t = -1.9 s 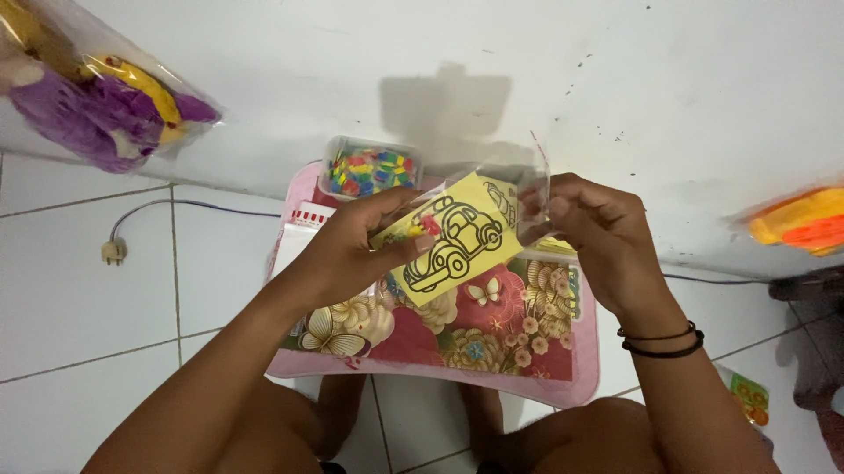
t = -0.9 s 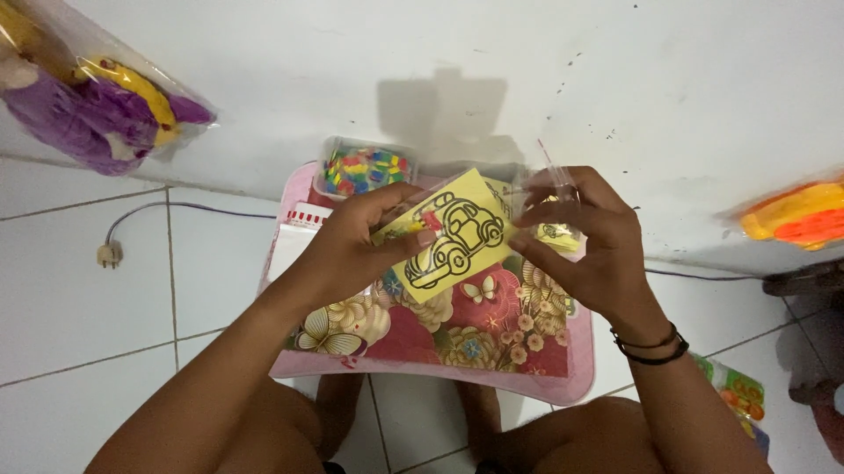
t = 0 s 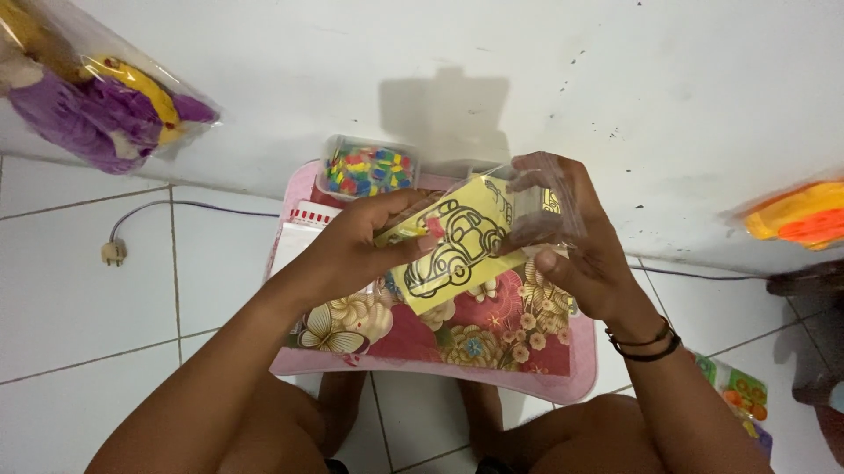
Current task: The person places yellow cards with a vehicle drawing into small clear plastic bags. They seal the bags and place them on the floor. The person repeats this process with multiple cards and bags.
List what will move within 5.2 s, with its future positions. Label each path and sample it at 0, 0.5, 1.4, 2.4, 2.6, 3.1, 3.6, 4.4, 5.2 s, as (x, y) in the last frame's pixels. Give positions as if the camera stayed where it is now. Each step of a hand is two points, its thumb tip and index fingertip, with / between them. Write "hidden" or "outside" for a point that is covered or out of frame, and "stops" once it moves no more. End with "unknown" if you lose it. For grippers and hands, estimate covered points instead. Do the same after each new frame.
clear bag with yellow car card and colored pieces: (451, 245) (450, 254) (462, 233) (460, 266) (460, 241) (467, 232) (461, 215) (483, 251) (485, 247)
left hand: (431, 234)/(451, 202) (430, 244)/(447, 216) (446, 255)/(451, 216) (432, 202)/(421, 171) (428, 199)/(440, 183) (438, 211)/(448, 184) (425, 206)/(438, 191) (440, 222)/(452, 203) (430, 232)/(456, 203)
right hand: (533, 255)/(518, 172) (521, 262)/(493, 268) (535, 211)/(533, 167) (521, 218)/(558, 156) (503, 235)/(524, 182) (509, 227)/(509, 190) (527, 213)/(530, 194) (515, 220)/(515, 227) (524, 211)/(524, 223)

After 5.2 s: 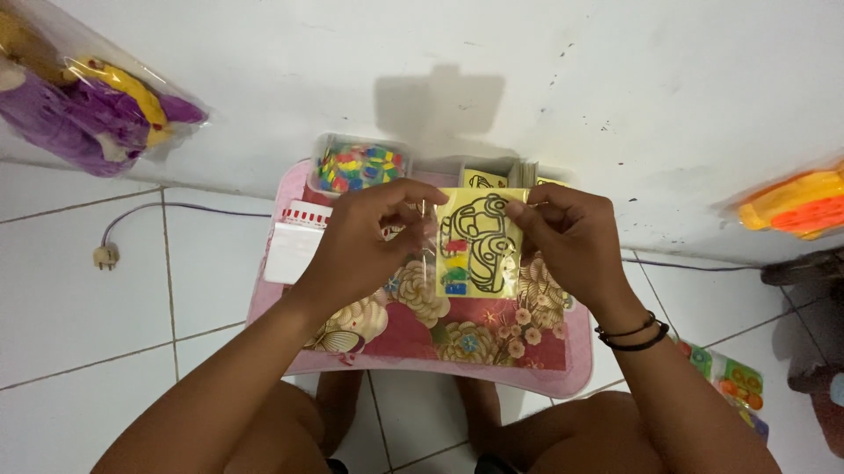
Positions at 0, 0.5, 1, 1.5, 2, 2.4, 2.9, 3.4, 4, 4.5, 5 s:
clear bag with yellow car card and colored pieces: (476, 244) (464, 225) (463, 222) (466, 216) (465, 213) (465, 213) (471, 220) (473, 219) (482, 219) (540, 216) (590, 238)
left hand: (420, 229)/(446, 199) (411, 214)/(427, 183) (419, 226)/(430, 173) (424, 226)/(430, 173) (418, 223)/(425, 173) (421, 224)/(428, 175) (429, 229)/(439, 183) (426, 226)/(438, 178) (444, 227)/(455, 180) (454, 250)/(480, 229) (448, 279)/(450, 279)
right hand: (515, 206)/(515, 219) (506, 216)/(497, 222) (501, 229)/(502, 221) (497, 233)/(505, 215) (497, 228)/(504, 214) (496, 221)/(506, 214) (495, 214)/(509, 224) (499, 215)/(515, 222) (516, 231)/(522, 227) (578, 227)/(579, 223) (628, 252)/(629, 245)

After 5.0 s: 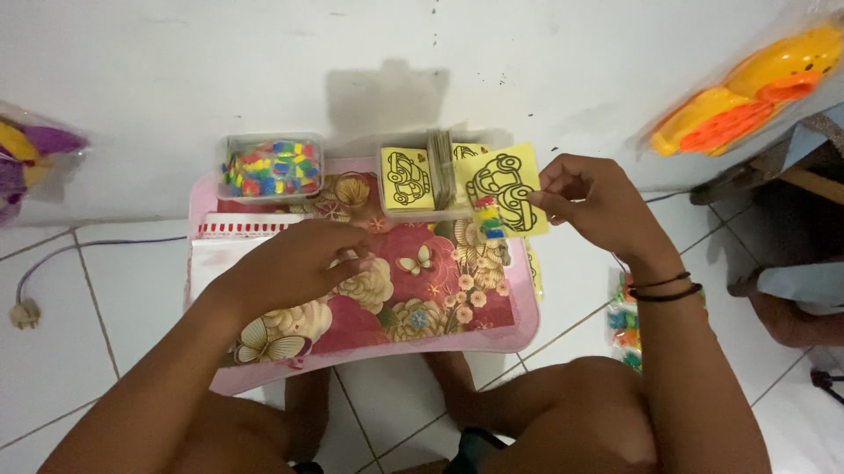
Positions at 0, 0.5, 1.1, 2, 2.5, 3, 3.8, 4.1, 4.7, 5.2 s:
clear bag with yellow car card and colored pieces: (501, 192) (550, 196) (535, 257) (513, 235) (512, 236) (511, 234) hidden hidden hidden hidden
left hand: (363, 260)/(368, 260) (440, 273)/(446, 268) (515, 254)/(514, 257) (508, 244)/(509, 249) (503, 243)/(506, 247) (495, 245)/(500, 247) (326, 297)/(332, 275) (261, 304)/(267, 278) (274, 288)/(283, 280) (282, 285)/(292, 276)
right hand: (537, 199)/(537, 192) (577, 198)/(578, 196) (551, 256)/(551, 256) (527, 237)/(530, 239) (525, 249)/(528, 238) (526, 248)/(523, 239) (393, 253)/(385, 234) (323, 282)/(316, 263) (329, 278)/(312, 269) (317, 269)/(308, 271)

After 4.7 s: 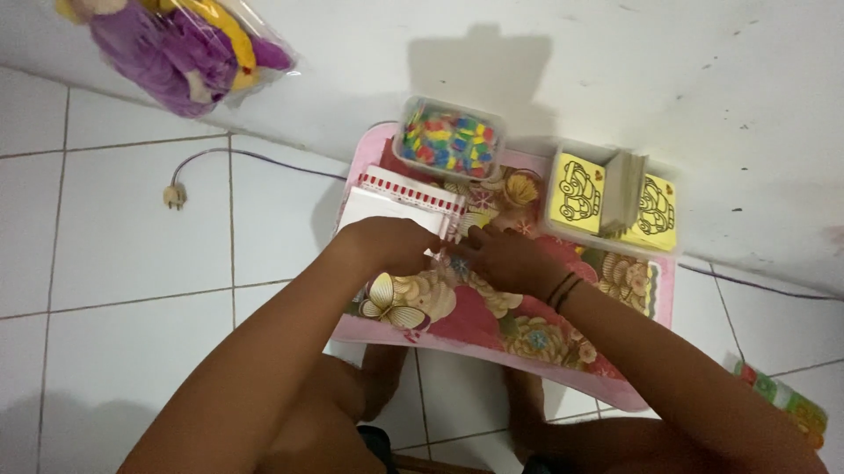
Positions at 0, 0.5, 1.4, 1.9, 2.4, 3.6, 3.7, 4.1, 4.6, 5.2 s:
small clear plastic bag: hidden (405, 220) (425, 209) (459, 199) (567, 225) (612, 255) (615, 251) (590, 231) (560, 220) (547, 221)
left hand: (432, 260)/(434, 252) (445, 261)/(448, 253) (448, 266)/(435, 259) (454, 263)/(451, 240) (558, 260)/(537, 160) (597, 259)/(603, 227) (587, 245)/(595, 217) (566, 234)/(567, 203) (538, 231)/(553, 194) (519, 236)/(532, 208)
right hand: (472, 265)/(458, 250) (460, 251)/(451, 250) (479, 212)/(488, 214) (502, 182)/(515, 178) (594, 225)/(602, 176) (684, 220)/(696, 197) (691, 214)/(702, 192) (666, 210)/(663, 193) (576, 247)/(574, 233) (581, 233)/(569, 204)

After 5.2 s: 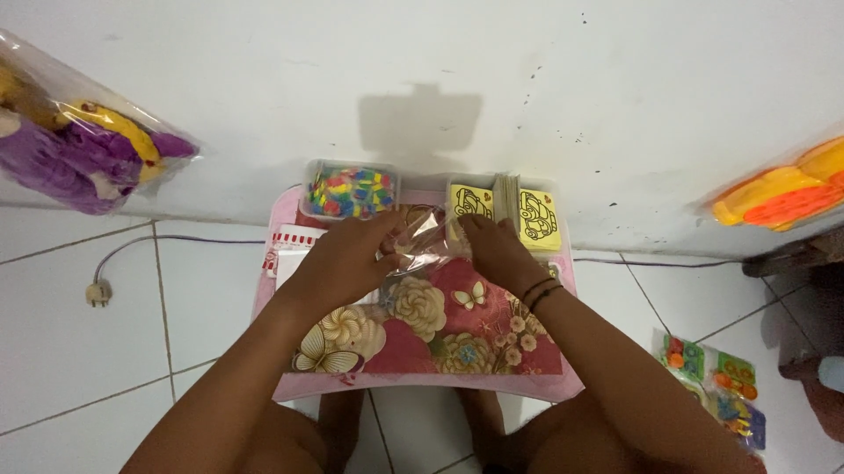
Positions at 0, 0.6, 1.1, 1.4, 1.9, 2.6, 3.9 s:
small clear plastic bag: (418, 242) (410, 245) (409, 244) (411, 243) (423, 254) (442, 260) (472, 249)
yellow card with car drawing: (471, 211) (470, 211) (471, 214) (472, 213) (504, 186) (536, 191) (473, 250)
left hand: (395, 260)/(402, 235) (388, 265)/(396, 237) (387, 264)/(392, 241) (389, 265)/(394, 244) (399, 263)/(413, 234) (430, 265)/(427, 236) (454, 273)/(459, 258)
right hand: (474, 246)/(459, 224) (477, 239)/(474, 233) (486, 226)/(479, 227) (491, 227)/(478, 223) (547, 200)/(522, 185) (584, 206)/(581, 181) (519, 232)/(515, 196)

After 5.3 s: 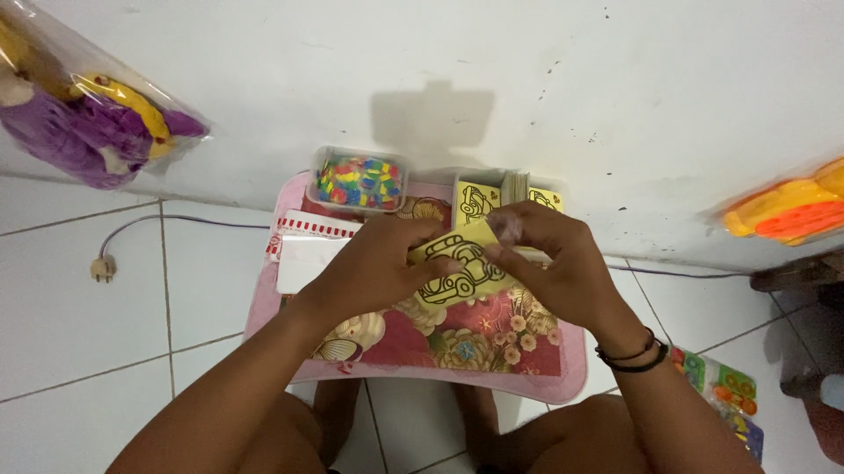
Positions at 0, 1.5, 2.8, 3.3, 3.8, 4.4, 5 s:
small clear plastic bag: (464, 258) (470, 262) (434, 247) (376, 288) (349, 287) (349, 285) (379, 281)
yellow card with car drawing: (459, 263) (461, 266) (419, 254) (357, 290) (332, 291) (333, 288) (363, 284)
small packet of colored pieces: hidden hidden hidden hidden hidden (393, 194) (444, 202)
left hand: (457, 256)/(448, 256) (451, 279)/(464, 251) (403, 250)/(414, 241) (345, 279)/(371, 269) (319, 279)/(348, 264) (321, 278)/(351, 261) (341, 277)/(370, 253)
right hand: (490, 249)/(501, 254) (500, 247)/(498, 257) (486, 220)/(483, 215) (436, 213)/(425, 189) (384, 231)/(395, 205) (395, 217)/(393, 197) (449, 206)/(441, 172)

